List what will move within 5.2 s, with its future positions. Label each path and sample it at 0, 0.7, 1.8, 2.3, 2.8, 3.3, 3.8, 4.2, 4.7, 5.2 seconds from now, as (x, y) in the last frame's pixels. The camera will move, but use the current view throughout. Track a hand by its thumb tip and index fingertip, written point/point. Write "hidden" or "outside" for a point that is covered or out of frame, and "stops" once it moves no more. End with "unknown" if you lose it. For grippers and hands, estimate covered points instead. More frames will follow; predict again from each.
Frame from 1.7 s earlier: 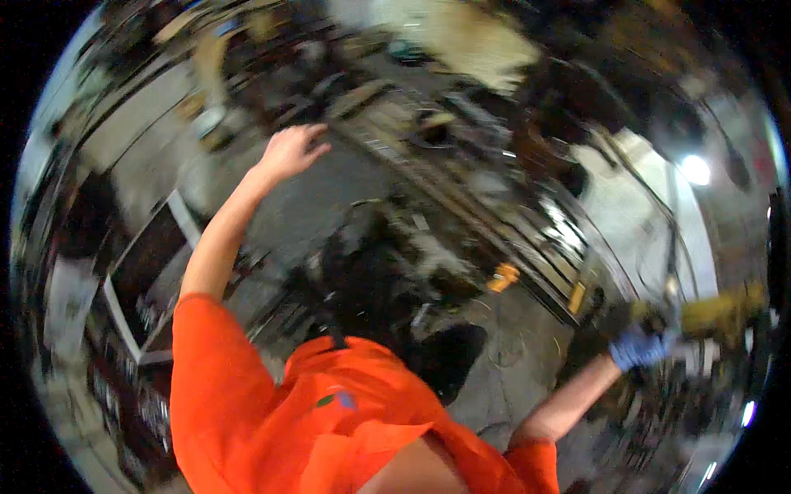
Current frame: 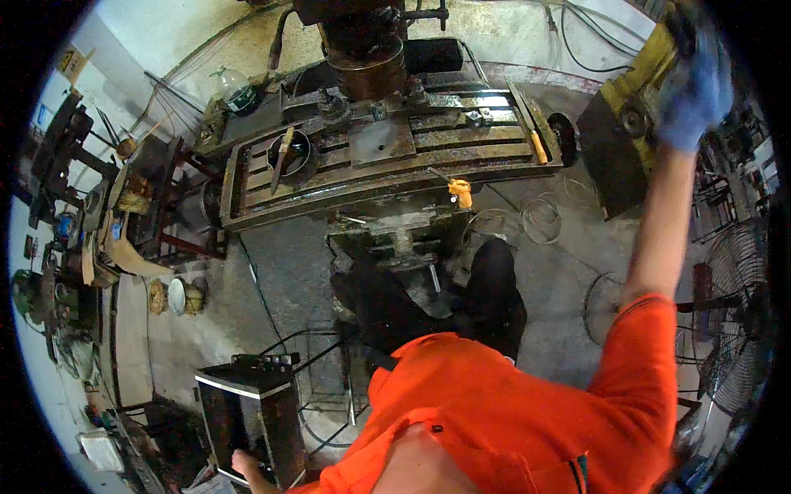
orange air blow gun: (460, 191) (476, 170) (450, 217) (462, 190) stops
long machine feed lever: (674, 25) hidden hidden hidden hidden hidden (601, 1) (604, 6) (606, 7) (594, 21)
small metal workpiece: hidden (182, 354) (375, 189) (368, 129) (378, 113) stops
left hand: (242, 452)/(240, 454) (175, 358)/(176, 353) (370, 186)/(374, 187) (369, 140)/(367, 129) (380, 121)/(374, 116) (379, 117)/(361, 113) (379, 117)/(362, 115) stops

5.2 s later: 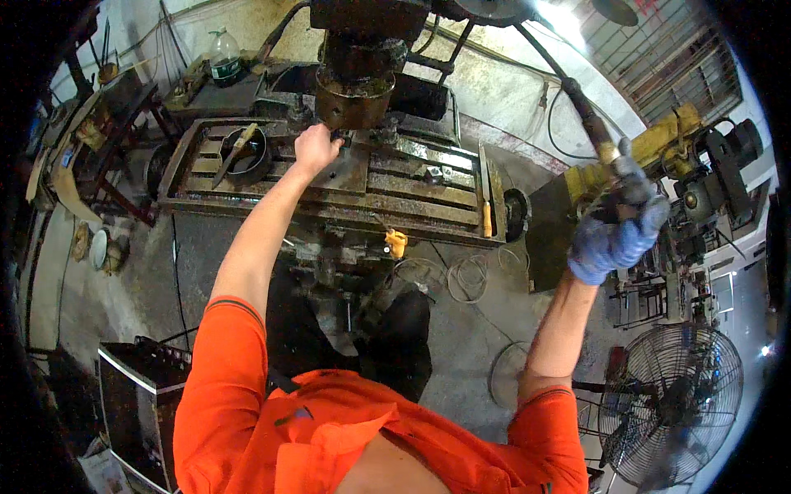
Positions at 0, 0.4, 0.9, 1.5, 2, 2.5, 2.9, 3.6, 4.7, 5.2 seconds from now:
orange air blow gun: (395, 241) (395, 241) (395, 241) (395, 241) (395, 241) (395, 241) (395, 241) (395, 235) (329, 288) (400, 230)
long machine feed lever: (590, 119) (593, 134) (597, 152) (588, 159) (574, 119) (596, 111) (654, 61) (664, 37) stops
small metal workpiece: (342, 137) (296, 155) hidden hidden hidden hidden hidden hidden hidden hidden
small metal workpiece: hidden hidden hidden hidden (100, 409) (136, 231) (154, 237) (126, 252) (266, 238) (329, 167)
left hand: (339, 143)/(326, 140) (297, 167)/(298, 149) (116, 420)/(113, 417) (146, 434)/(141, 431) (100, 412)/(99, 404) (137, 238)/(138, 224) (157, 242)/(153, 230) (116, 253)/(117, 251) (254, 231)/(254, 228) (325, 166)/(317, 161)
right hand: (660, 205)/(627, 187) (626, 195)/(612, 176) (606, 173)/(595, 184) (605, 198)/(601, 183) (627, 191)/(610, 170) (653, 175)/(644, 158) (710, 113)/(717, 98) (378, 246)/(383, 249) (342, 309)/(363, 297) (404, 255)/(421, 255)

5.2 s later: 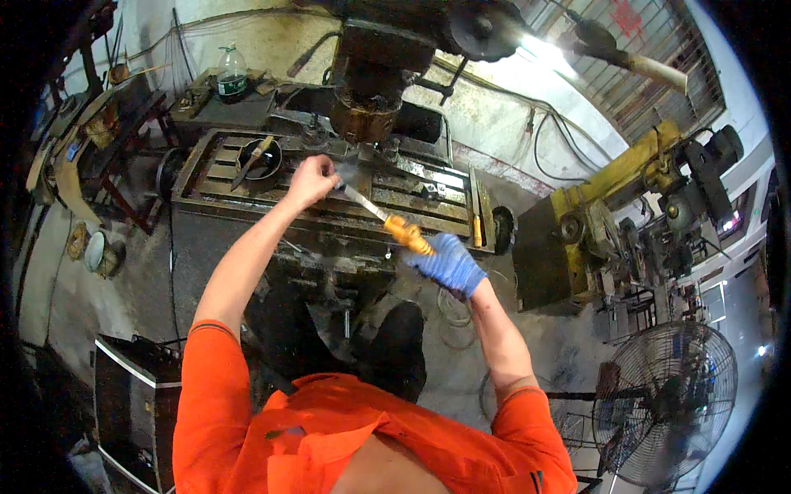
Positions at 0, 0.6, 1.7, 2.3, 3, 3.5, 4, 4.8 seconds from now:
orange air blow gun: (404, 232) (391, 249) stops
long machine feed lever: (624, 59) (624, 59) (551, 125) (549, 131) (538, 143) (537, 148) (573, 159) (593, 112)
small metal workpiece: (337, 180) (338, 166) (349, 157) (304, 169) (166, 224) (104, 279) hidden hidden
left hand: (334, 179)/(326, 175) (335, 174)/(335, 163) (346, 161)/(331, 149) (304, 173)/(305, 165) (171, 228)/(173, 217) (112, 281)/(107, 270) (125, 445)/(116, 436) (106, 426)/(101, 423)
right hand: (406, 256)/(420, 258) (392, 262)/(401, 256) (627, 200)/(598, 186) (608, 201)/(584, 203) (583, 211)/(561, 219) (581, 203)/(567, 186) (589, 170)/(581, 184) (654, 149)/(648, 136)

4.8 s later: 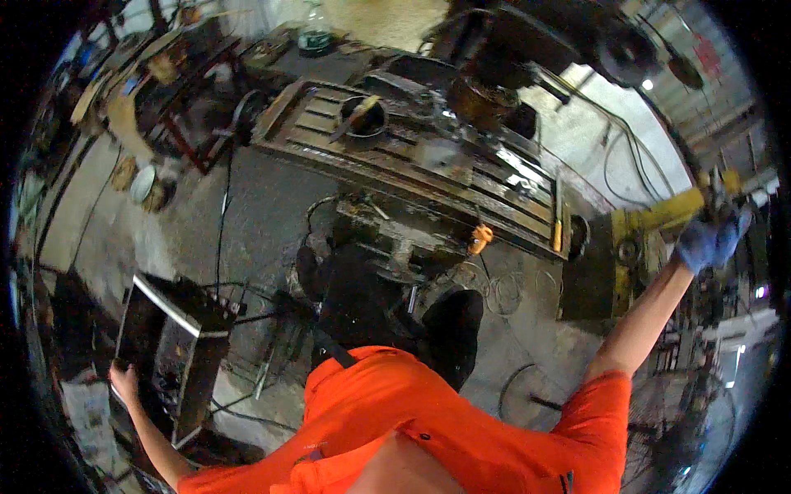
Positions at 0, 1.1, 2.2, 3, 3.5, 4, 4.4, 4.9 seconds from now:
orange air blow gun: (481, 237) (502, 225) (492, 258) (481, 236) stops
long machine feed lever: (692, 161) (727, 131) (727, 131) (727, 131) (729, 126) (684, 167) (669, 169) (670, 174)
small metal workpiece: (120, 364) (215, 195) (431, 176) (451, 135) stops
left hand: (126, 363)/(120, 359) (202, 186)/(207, 187) (430, 172)/(428, 170) (449, 142)/(447, 133) (450, 137)/(438, 122) (448, 138)/(435, 129) stops
right hand: (729, 208)/(727, 195) (476, 240)/(490, 230) (491, 276)/(503, 277) (499, 267)/(505, 262) (760, 187)/(755, 159) (712, 230)/(702, 210) (695, 234)/(684, 218) (693, 233)/(680, 219)

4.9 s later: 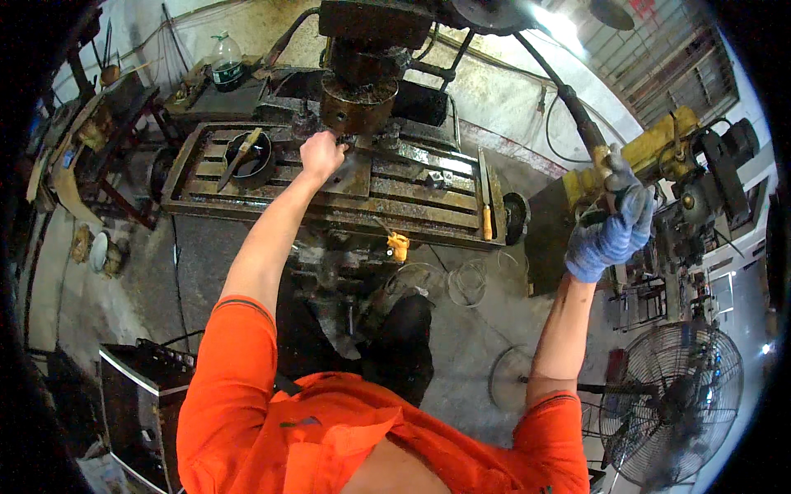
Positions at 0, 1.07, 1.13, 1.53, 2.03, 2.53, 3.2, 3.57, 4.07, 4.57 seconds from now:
long machine feed lever: (585, 123) (594, 115) (594, 117) (580, 120) (584, 113) (583, 120) (566, 129) (555, 133) (557, 133) (570, 125)
wooden-handled oil brush: (239, 157) (239, 157) (239, 157) (239, 157) (235, 156) (309, 143) (328, 145) (319, 156) (328, 163) (336, 157)
left hand: (344, 147)/(330, 148) (341, 148)/(325, 138) (343, 150)/(327, 140) (337, 151)/(327, 138) (227, 182)/(229, 153) (292, 152)/(293, 146) (312, 151)/(313, 145) (296, 164)/(299, 157) (307, 173)/(310, 167) (313, 167)/(313, 163)
right hand: (638, 193)/(617, 177) (656, 179)/(633, 160) (656, 181)/(635, 163) (637, 185)/(627, 173) (646, 183)/(624, 167) (640, 191)/(620, 171) (620, 200)/(593, 180) (604, 209)/(578, 195) (601, 210)/(582, 189) (620, 194)/(615, 176)

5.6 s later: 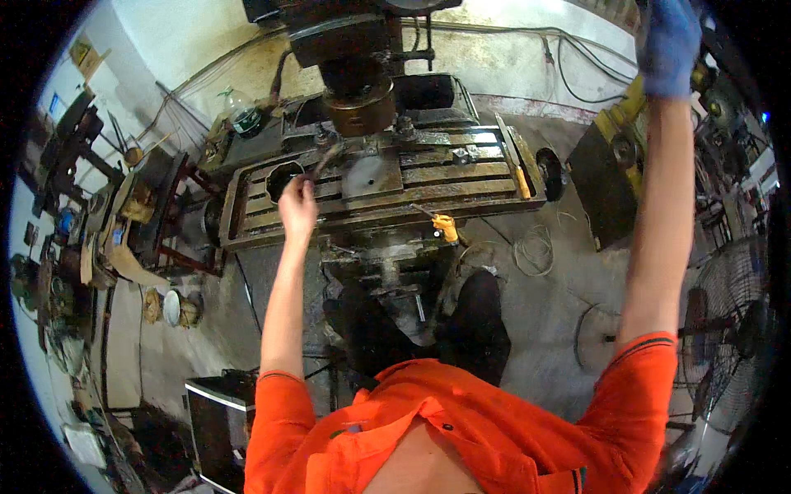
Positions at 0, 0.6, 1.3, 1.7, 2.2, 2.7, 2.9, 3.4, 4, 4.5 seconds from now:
orange air blow gun: (444, 226) (448, 220) (387, 176) (372, 245) (340, 336) (351, 311) (351, 312) (328, 323) (452, 196) (441, 227)
wooden-handled oil brush: (321, 164) (271, 186) stops
small metal workpiece: hidden hidden (249, 279) (271, 285) (234, 468) hidden hidden hidden hidden hidden
small metal workpiece: hidden hidden hidden hidden hidden hidden hidden (222, 328) (361, 179) (370, 156)
left hand: (306, 182)/(307, 178) (269, 205)/(261, 199) (249, 287)/(246, 274) (273, 290)/(273, 284) (273, 316)/(277, 302) (247, 455)/(241, 452) (247, 456)/(239, 453) (227, 328)/(226, 328) (365, 185)/(362, 178) (367, 165)/(366, 158)

